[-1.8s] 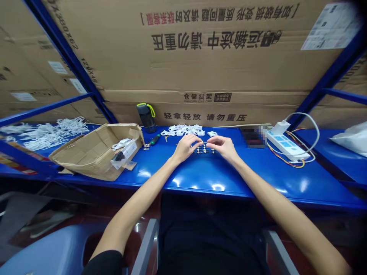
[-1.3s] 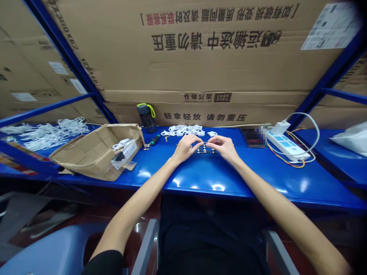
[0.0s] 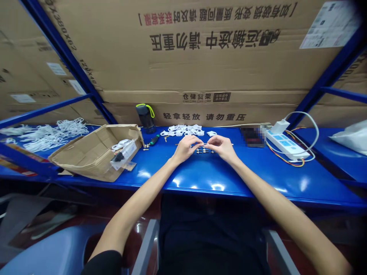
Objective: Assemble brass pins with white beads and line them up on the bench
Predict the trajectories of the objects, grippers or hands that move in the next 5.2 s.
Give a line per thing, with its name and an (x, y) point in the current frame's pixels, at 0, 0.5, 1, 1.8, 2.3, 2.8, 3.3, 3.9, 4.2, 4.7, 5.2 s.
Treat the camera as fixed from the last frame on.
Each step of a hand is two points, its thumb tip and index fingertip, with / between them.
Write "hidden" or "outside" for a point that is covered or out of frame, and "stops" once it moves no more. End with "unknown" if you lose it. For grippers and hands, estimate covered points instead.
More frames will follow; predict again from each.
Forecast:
brass pin with white bead: (204, 144) (204, 143) (204, 143) (203, 145) (204, 144) (212, 144) stops
left hand: (203, 145)/(203, 145) (203, 145)/(202, 144) (202, 144)/(202, 144) (203, 146)/(202, 145) (203, 145)/(202, 145) (200, 141)/(199, 143) (200, 140)/(198, 142) (199, 140)/(198, 142) (199, 140)/(198, 142) (192, 136)/(191, 137) (178, 137)/(177, 138)
right hand: (204, 147)/(208, 145) (206, 145)/(205, 143) (206, 144)/(205, 145) (205, 145)/(204, 146) (206, 144)/(206, 146) (215, 144)/(214, 146) (215, 146)/(214, 147) (215, 146)/(214, 148) (215, 146)/(214, 148) (215, 146)/(214, 147) (232, 141)/(229, 140)

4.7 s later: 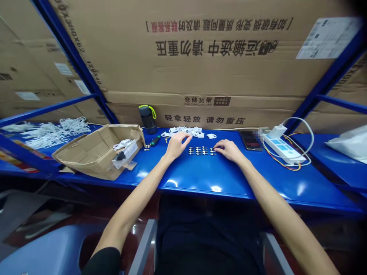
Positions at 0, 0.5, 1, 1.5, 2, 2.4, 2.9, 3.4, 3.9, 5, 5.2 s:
brass pin: hidden (179, 146) (179, 146) (179, 145) (180, 143) (180, 143) (193, 137) (205, 143) stops
white bead: hidden (232, 147) (232, 147) (231, 147) (231, 147) (231, 147) (216, 143) (212, 144) (209, 145) stops
left hand: (193, 138)/(192, 139) (179, 138)/(178, 139) (176, 146)/(176, 146) (177, 146)/(178, 145) (179, 143)/(180, 145) (178, 142)/(179, 144) (193, 138)/(194, 139) (203, 144)/(204, 145) (206, 146)/(205, 147) (207, 143)/(206, 145) (206, 143)/(205, 145)
right hand: (216, 148)/(214, 149) (232, 144)/(229, 143) (233, 148)/(233, 145) (234, 148)/(232, 146) (234, 148)/(232, 147) (233, 148)/(232, 147) (217, 144)/(218, 143) (212, 146)/(212, 145) (210, 146)/(210, 146) stops

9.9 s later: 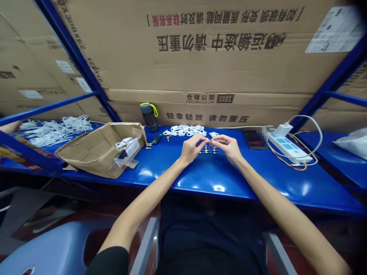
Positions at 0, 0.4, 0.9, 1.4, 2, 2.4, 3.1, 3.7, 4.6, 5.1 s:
left hand: (209, 142)/(208, 141) (209, 142)/(208, 142) (210, 142)/(209, 142) (209, 142)/(208, 142) (208, 139)/(208, 139) (208, 139)/(208, 139) (209, 143)/(210, 143) (209, 144)/(210, 144) (208, 142)/(212, 139) (193, 162)/(196, 162)

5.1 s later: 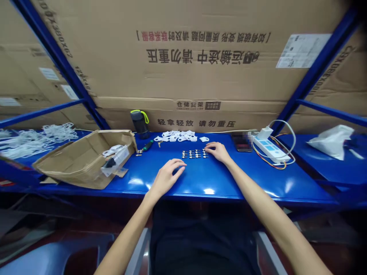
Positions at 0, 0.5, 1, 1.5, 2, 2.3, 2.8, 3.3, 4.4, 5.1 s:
left hand: (184, 168)/(187, 167) (186, 175)/(181, 163) (185, 175)/(179, 162) (185, 178)/(184, 167) (189, 179)/(188, 168) (189, 180)/(188, 169) (191, 179)/(190, 167) (195, 173)/(192, 165) stops
right hand: (205, 149)/(204, 150) (213, 162)/(216, 147) (212, 171)/(218, 158) (209, 176)/(208, 167) (208, 177)/(206, 167) unknown

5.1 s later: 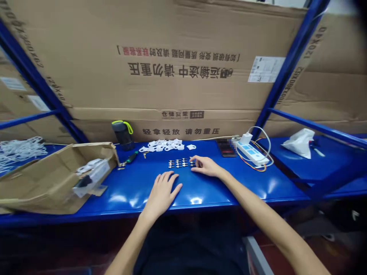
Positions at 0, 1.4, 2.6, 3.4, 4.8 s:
left hand: (181, 183)/(180, 176) (190, 170)/(190, 170) (179, 150)/(181, 150) (187, 158)/(188, 157) (166, 156)/(165, 156)
right hand: (192, 168)/(190, 162) (192, 170)/(192, 170) (192, 158)/(190, 157) (190, 156)/(188, 157) (203, 156)/(202, 157)

